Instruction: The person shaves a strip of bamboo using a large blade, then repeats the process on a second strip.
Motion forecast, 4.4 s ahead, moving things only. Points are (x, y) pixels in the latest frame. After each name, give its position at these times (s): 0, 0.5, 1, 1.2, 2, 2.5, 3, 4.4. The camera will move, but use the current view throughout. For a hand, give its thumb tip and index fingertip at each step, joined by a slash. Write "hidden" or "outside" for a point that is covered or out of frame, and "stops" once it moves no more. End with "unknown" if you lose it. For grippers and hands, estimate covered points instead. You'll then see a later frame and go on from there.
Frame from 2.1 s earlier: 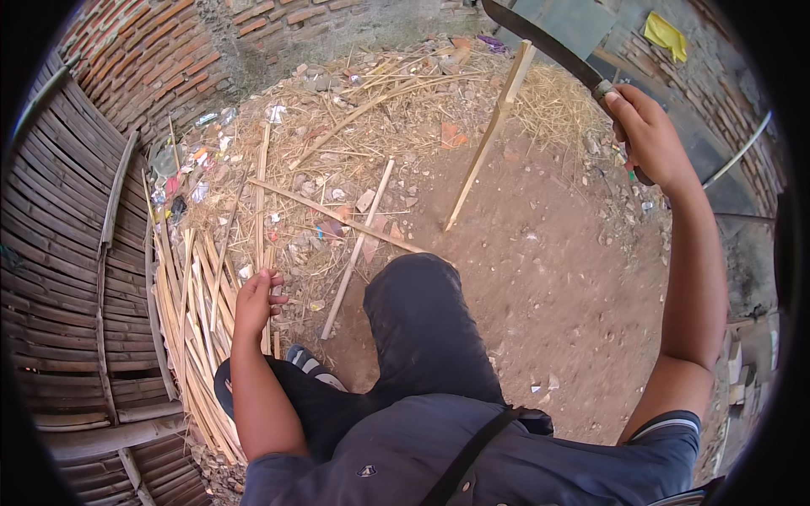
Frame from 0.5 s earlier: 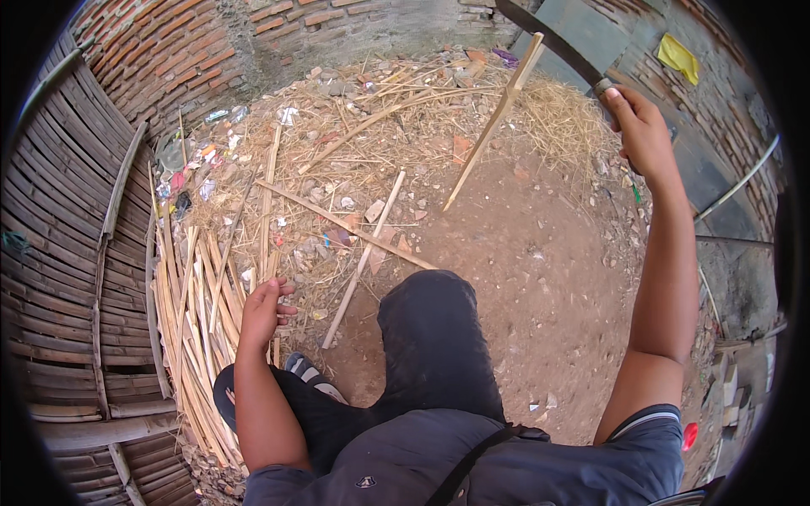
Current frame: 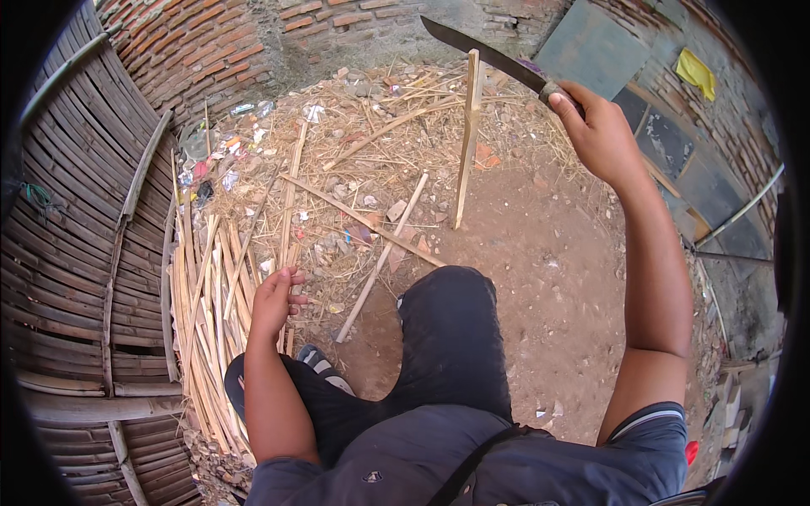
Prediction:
machete with wooden handle: (519, 72) (478, 72) (416, 77) (275, 107) (224, 104) (263, 97) (356, 69) (296, 161)
long bamboo strip: (470, 137) (364, 154) (253, 187) (235, 192) (216, 181) (237, 174) (277, 208) (268, 262)
left hand: (284, 269)/(294, 270) (215, 268)/(224, 265) (190, 282)/(206, 277) (190, 282)/(207, 278) (180, 294)/(200, 286) (181, 293)/(200, 284) (36, 260)/(53, 217) (201, 126)/(197, 96)

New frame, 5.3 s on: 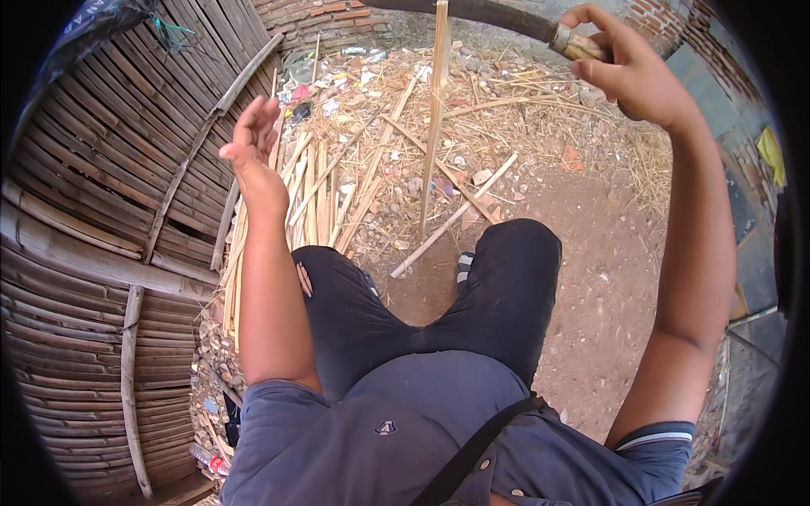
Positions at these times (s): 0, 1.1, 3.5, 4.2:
machete with wooden handle: (506, 18) (451, 59) (419, 8) outside
long bamboo strip: (435, 116) (404, 122) (387, 65) (378, 40)
left hand: (219, 151)/(261, 99) (248, 233)/(283, 219) (263, 233)/(295, 223) (267, 235)/(298, 225)
right hand: (566, 54)/(570, 42) (469, 91)/(487, 75) (443, 31)/(466, 46) (455, 11)/(480, 30)

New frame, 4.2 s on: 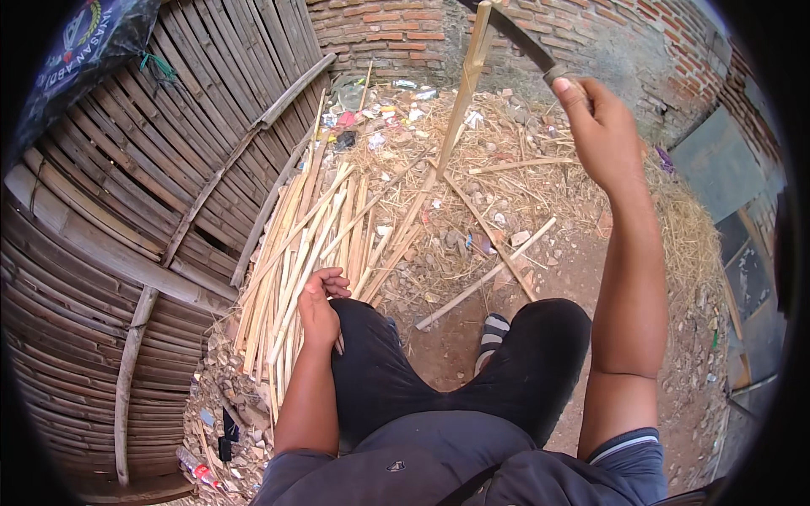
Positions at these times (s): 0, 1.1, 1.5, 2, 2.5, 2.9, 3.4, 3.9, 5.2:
machete with wooden handle: (529, 47) (529, 100) (582, 92) (510, 103) (494, 122) (477, 142) (487, 175) (506, 190) (544, 180)
long bamboo strip: (462, 95) (470, 156) (464, 149) (467, 157) (457, 177) (446, 198) (451, 216) (458, 225) (484, 229)
left hand: (306, 281)/(339, 271) (305, 282)/(338, 269) (303, 279)/(336, 270) (305, 280)/(336, 269) (305, 277)/(340, 267) (293, 266)/(323, 255) (484, 43)/(463, 28) (484, 92)/(450, 98) (501, 103)/(471, 116)
right hand: (551, 83)/(566, 104) (553, 113)/(565, 118) (578, 88)/(578, 102) (516, 123)/(532, 121) unknown

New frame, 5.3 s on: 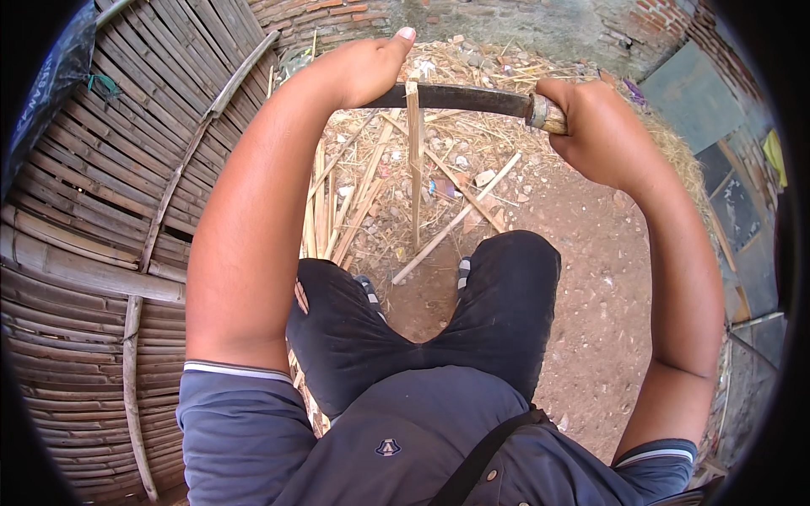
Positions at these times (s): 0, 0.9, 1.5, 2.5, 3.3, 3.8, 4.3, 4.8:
machete with wooden handle: (473, 100) (528, 63) (498, 61) (542, 26) (663, 46) (437, 66) (488, 58) (570, 57)
long bamboo strip: (415, 162) (454, 144) (407, 158) (410, 132) (376, 130) (364, 142) (363, 144) (362, 148)
left hand: (412, 35)/(392, 56) (300, 83)/(290, 52) (213, 269)/(231, 248) (209, 301)/(229, 277) (215, 304)/(236, 283) (212, 301)/(234, 282) (215, 302)/(237, 284) (204, 314)/(224, 294)
right hand: (564, 130)/(550, 108) (577, 125)/(582, 99) (523, 90)/(540, 86) (593, 74)/(579, 88) (659, 30)/(622, 27) (459, 77)/(466, 99) unknown

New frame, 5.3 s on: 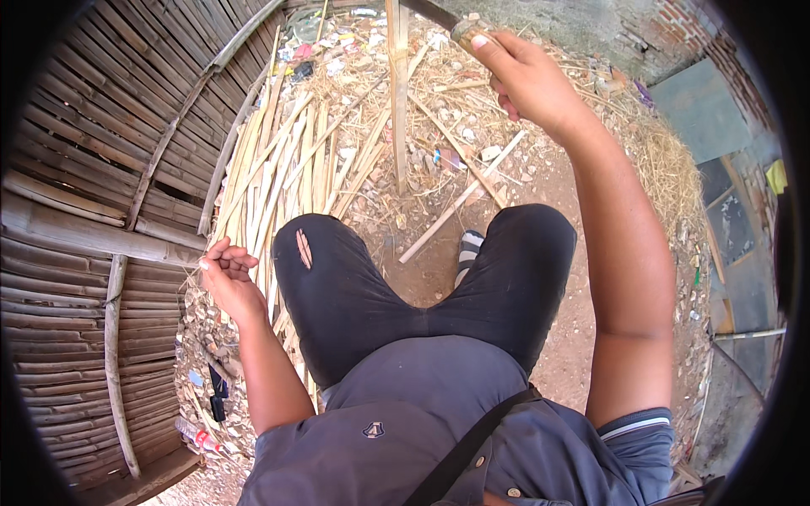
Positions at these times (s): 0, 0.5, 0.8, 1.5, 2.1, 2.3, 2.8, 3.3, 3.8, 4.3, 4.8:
machete with wooden handle: (437, 15) outside (432, 44) (356, 55) (242, 46) (225, 39) (236, 44) (232, 39) (345, 45) (383, 32) (382, 36)
long bamboo strip: (399, 89) (415, 68) (403, 96) (403, 89) (327, 105) (316, 116) (323, 114) (323, 113) (374, 76) (413, 72) (414, 75)
pale flat stone: (491, 152) (491, 152) (491, 152) (491, 152) (479, 161) (481, 153) (494, 169) (492, 176) (519, 152) outside outside
left hand: (199, 258)/(224, 238) (204, 262)/(228, 243) (271, 223)/(302, 208) (299, 112)/(304, 121) (198, 103)/(202, 131) (195, 101)/(196, 135) (208, 112)/(208, 143) (213, 110)/(210, 144) (287, 88)/(260, 120) (331, 63)/(288, 98) (339, 63)/(294, 96)
right hand: (474, 43)/(479, 62) (559, 31)/(541, 49) (478, 96)/(474, 94) (467, 172)/(449, 147) (489, 165)/(484, 152) (489, 169)/(481, 156) (499, 170)/(494, 163) (501, 176)/(498, 165) (513, 155)/(522, 151) outside outside

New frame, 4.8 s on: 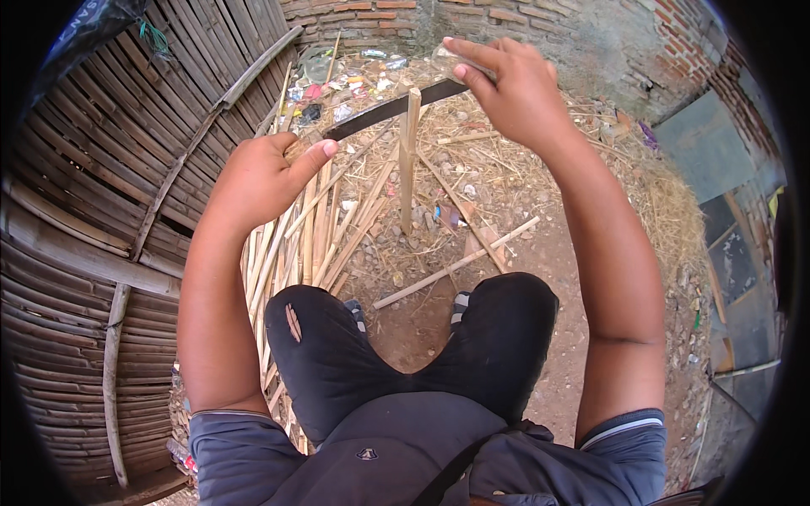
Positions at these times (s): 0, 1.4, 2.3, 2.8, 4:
machete with wooden handle: (377, 114) (359, 119) (350, 130) (353, 132) (373, 137)
long bamboo strip: (408, 158) (395, 163) (388, 169) (388, 168) (403, 169)
pale flat stone: (463, 58) (443, 22) (436, 43) (420, 80) (457, 80)
left hand: (331, 146)/(289, 174) (289, 181)/(286, 165) (283, 187)/(280, 172) (293, 190)/(290, 173) (311, 187)/(309, 170)
right hand: (478, 40)/(474, 16) (443, 31)/(430, 12) (436, 46)/(424, 27) (440, 59)/(430, 47) (470, 74)/(464, 49)

